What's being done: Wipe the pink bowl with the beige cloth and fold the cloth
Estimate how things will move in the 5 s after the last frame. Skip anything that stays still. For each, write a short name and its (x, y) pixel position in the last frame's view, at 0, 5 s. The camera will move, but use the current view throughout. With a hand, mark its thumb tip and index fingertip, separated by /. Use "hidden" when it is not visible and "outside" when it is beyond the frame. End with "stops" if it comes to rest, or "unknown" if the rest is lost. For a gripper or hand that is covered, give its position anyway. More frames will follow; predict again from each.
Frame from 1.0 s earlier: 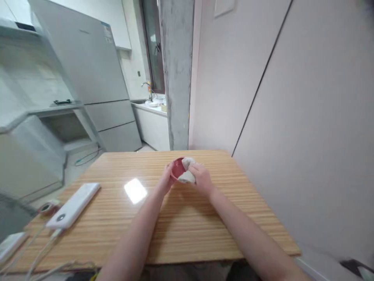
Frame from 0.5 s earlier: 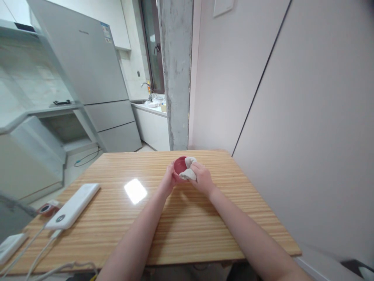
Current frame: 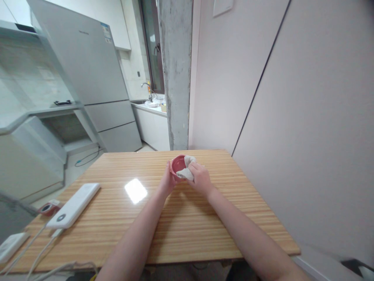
left hand: (173, 161)/(182, 161) (173, 162)/(174, 160)
right hand: (183, 177)/(186, 175) (191, 167)/(186, 165)

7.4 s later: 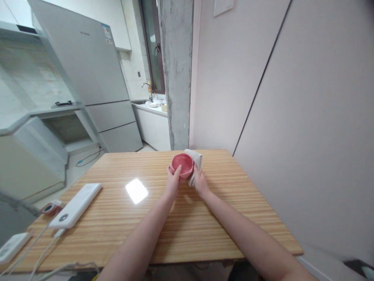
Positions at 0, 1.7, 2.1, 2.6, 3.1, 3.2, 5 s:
pink bowl: (182, 165) (185, 171) (186, 169) (166, 162) (188, 160) (195, 157) (228, 159)
beige cloth: hidden (197, 166) (198, 171) (183, 181) (181, 190) (181, 190) (181, 174)
left hand: (182, 165)/(177, 164) (180, 166)/(183, 166) (179, 165)/(182, 165) (159, 162)/(161, 157) (178, 163)/(177, 160) (180, 165)/(179, 161) (154, 167)/(153, 164)

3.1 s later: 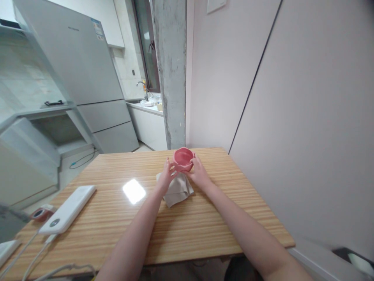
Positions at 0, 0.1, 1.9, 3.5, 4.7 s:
pink bowl: (183, 159) (191, 156) (224, 158) stops
beige cloth: (177, 190) (177, 190) (177, 174) (177, 175) (183, 176)
left hand: (174, 163)/(173, 159) (176, 165)/(174, 161) (150, 167)/(149, 164) (153, 179)/(153, 174) (186, 174)/(187, 169)
right hand: (183, 171)/(188, 164) (189, 166)/(194, 161) (199, 166)/(202, 158) (200, 175)/(201, 175) (190, 175)/(191, 176)

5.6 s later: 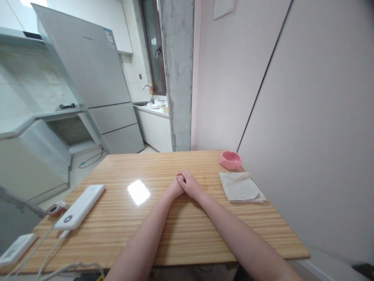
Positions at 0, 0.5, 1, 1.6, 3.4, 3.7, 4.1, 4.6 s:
pink bowl: (230, 160) (230, 160) (230, 160) (229, 159) (128, 170) stops
beige cloth: (241, 187) (241, 187) (241, 187) (241, 187) (192, 192) (164, 194) (118, 205) (116, 204)
left hand: (186, 183)/(190, 182) (186, 184)/(191, 183) (187, 183)/(191, 183) (187, 184)/(187, 186) (172, 176)/(167, 168) (148, 191)/(146, 173) (136, 195)/(132, 187) (184, 173)/(185, 178)
right hand: (177, 178)/(175, 178) (178, 179)/(177, 179) (179, 177)/(177, 176) (224, 164)/(226, 162) (180, 179)/(182, 183) (185, 169)/(187, 174) (185, 170)/(188, 175) (188, 167)/(187, 168)

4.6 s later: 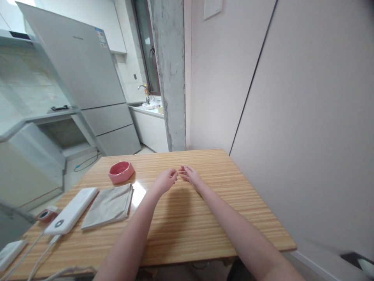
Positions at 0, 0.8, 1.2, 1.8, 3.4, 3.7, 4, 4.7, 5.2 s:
pink bowl: (121, 172) (121, 172) (122, 169) (179, 168) (180, 165) (180, 165) (179, 171) (179, 166) (172, 167)
beige cloth: (109, 206) (109, 206) (109, 206) (109, 206) (138, 191) (182, 184) (206, 151) (181, 172) (178, 175)
left hand: (179, 173)/(180, 178) (184, 174)/(187, 173) (132, 168)/(123, 168) (186, 177)/(184, 175) (131, 189)/(132, 173) (176, 168)/(182, 155) (175, 167)/(171, 167) (177, 166)/(173, 162) (172, 166)/(167, 158)
right hand: (183, 166)/(182, 168) (180, 172)/(180, 168) (188, 164)/(187, 166) (187, 165)/(187, 161) (181, 171)/(185, 157) (176, 175)/(177, 166) (200, 158)/(201, 153) (182, 179)/(179, 178) (179, 177)/(176, 179)

